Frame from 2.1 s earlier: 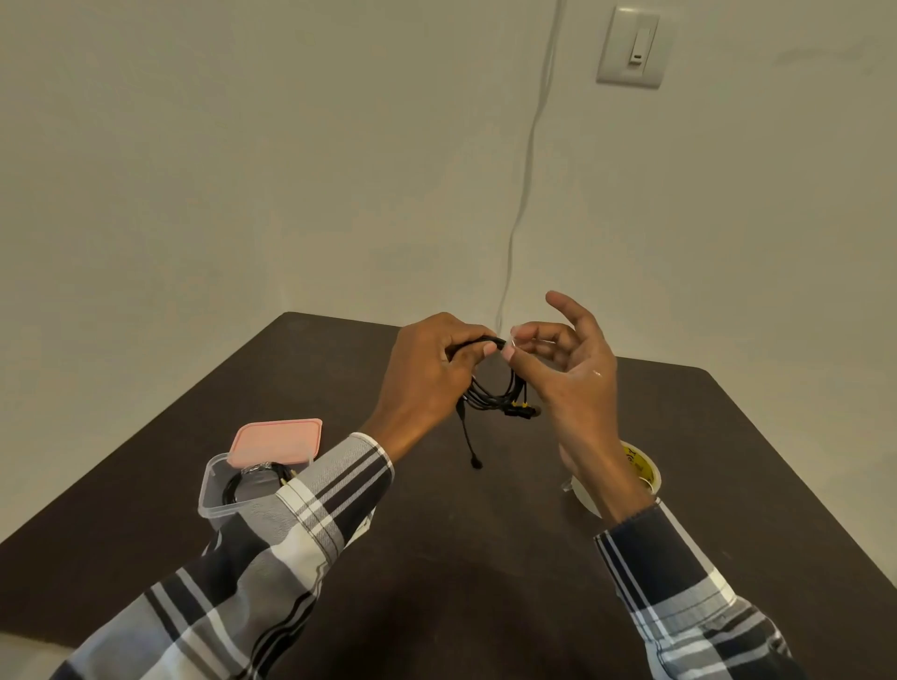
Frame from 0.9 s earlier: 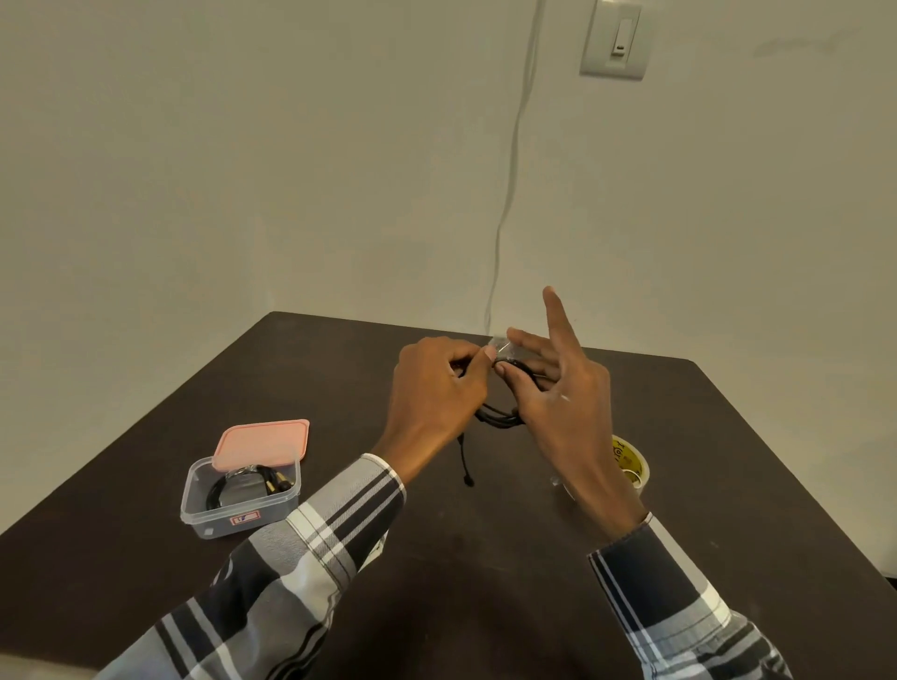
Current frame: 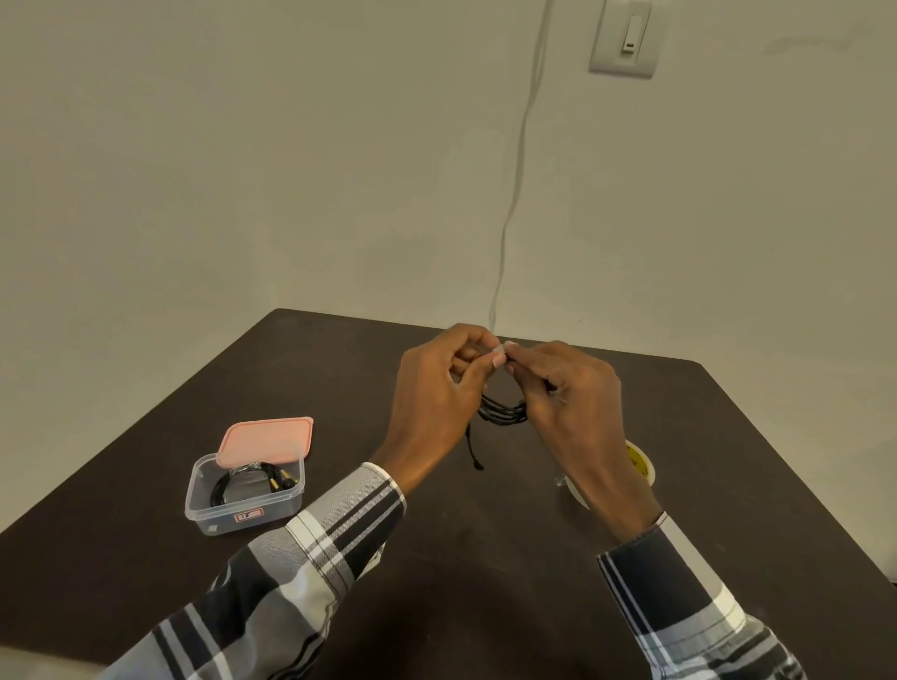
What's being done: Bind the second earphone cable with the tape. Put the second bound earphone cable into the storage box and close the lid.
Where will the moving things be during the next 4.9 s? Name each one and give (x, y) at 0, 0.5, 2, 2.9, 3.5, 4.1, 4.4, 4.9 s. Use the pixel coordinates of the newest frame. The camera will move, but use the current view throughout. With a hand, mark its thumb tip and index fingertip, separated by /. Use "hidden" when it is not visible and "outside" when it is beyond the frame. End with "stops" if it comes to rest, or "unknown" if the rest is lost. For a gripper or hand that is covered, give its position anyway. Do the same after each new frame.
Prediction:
coiled black earphone cable: (503, 394) (505, 396) (508, 411) (492, 416) (451, 386) (239, 411) (221, 434) (246, 465)
small piece of clear tape: (503, 348) (507, 363) (511, 374) (475, 361) (452, 352) (234, 377) (212, 402) (241, 438)
left hand: (502, 353)/(499, 343) (503, 359)/(505, 363) (503, 376)/(509, 373) (489, 372)/(492, 374) (429, 369)/(432, 357) (213, 400)/(214, 389) (192, 425)/(195, 414) (213, 443)/(220, 462)
right hand: (513, 361)/(505, 339) (518, 370)/(506, 364) (518, 375)/(516, 366) (503, 373)/(496, 371) (480, 389)/(478, 370) (279, 405)/(274, 400) (260, 423)/(258, 412) (272, 452)/(273, 441)

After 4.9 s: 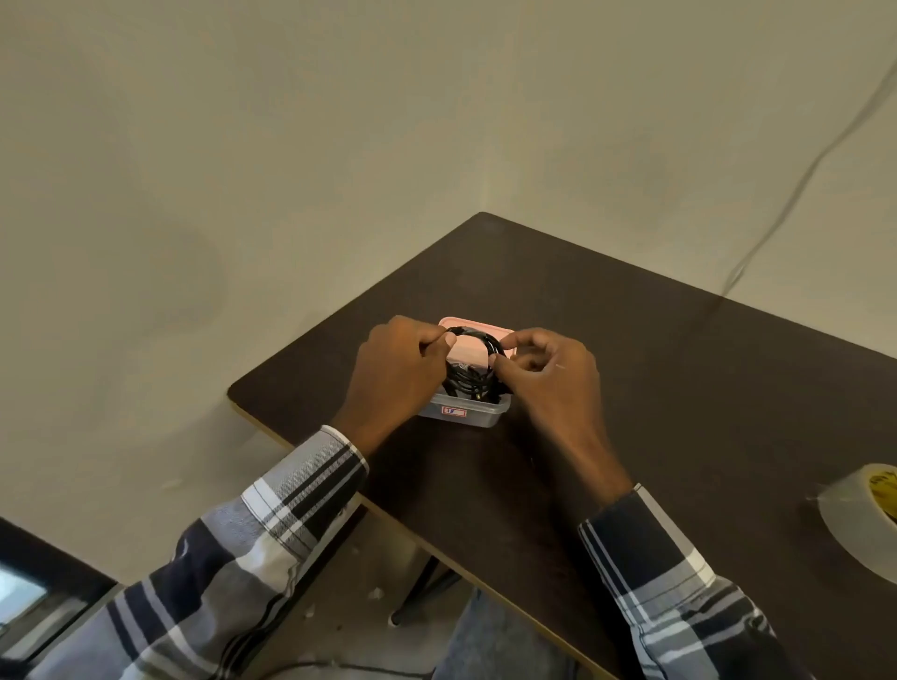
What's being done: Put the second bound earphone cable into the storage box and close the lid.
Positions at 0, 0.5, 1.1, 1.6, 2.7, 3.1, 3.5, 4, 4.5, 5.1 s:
coiled black earphone cable: (472, 360) (469, 375) (468, 374) (470, 379) (473, 381) hidden hidden hidden hidden hidden
pink plastic lid: (476, 338) (476, 338) (476, 338) (476, 338) (481, 314) (479, 368) stops
clear plastic storage box: (464, 398) (464, 398) (464, 398) (464, 398) (464, 398) (473, 413) stops
left hand: (451, 330)/(449, 349) (452, 355)/(440, 361) (437, 375)/(448, 369) (446, 362)/(446, 337) (431, 282)/(436, 286) (431, 350)/(433, 333) (434, 354)/(437, 345) (434, 361)/(443, 340) (443, 351)/(447, 351) (431, 354)/(432, 341)
right hand: (495, 356)/(498, 345) (486, 352)/(491, 360) (490, 388)/(501, 388) (496, 389)/(501, 386) (541, 324)/(527, 312) (528, 372)/(531, 362) (530, 362)/(534, 354) (521, 375)/(517, 375) (524, 352)/(520, 375) (522, 380)/(521, 366)

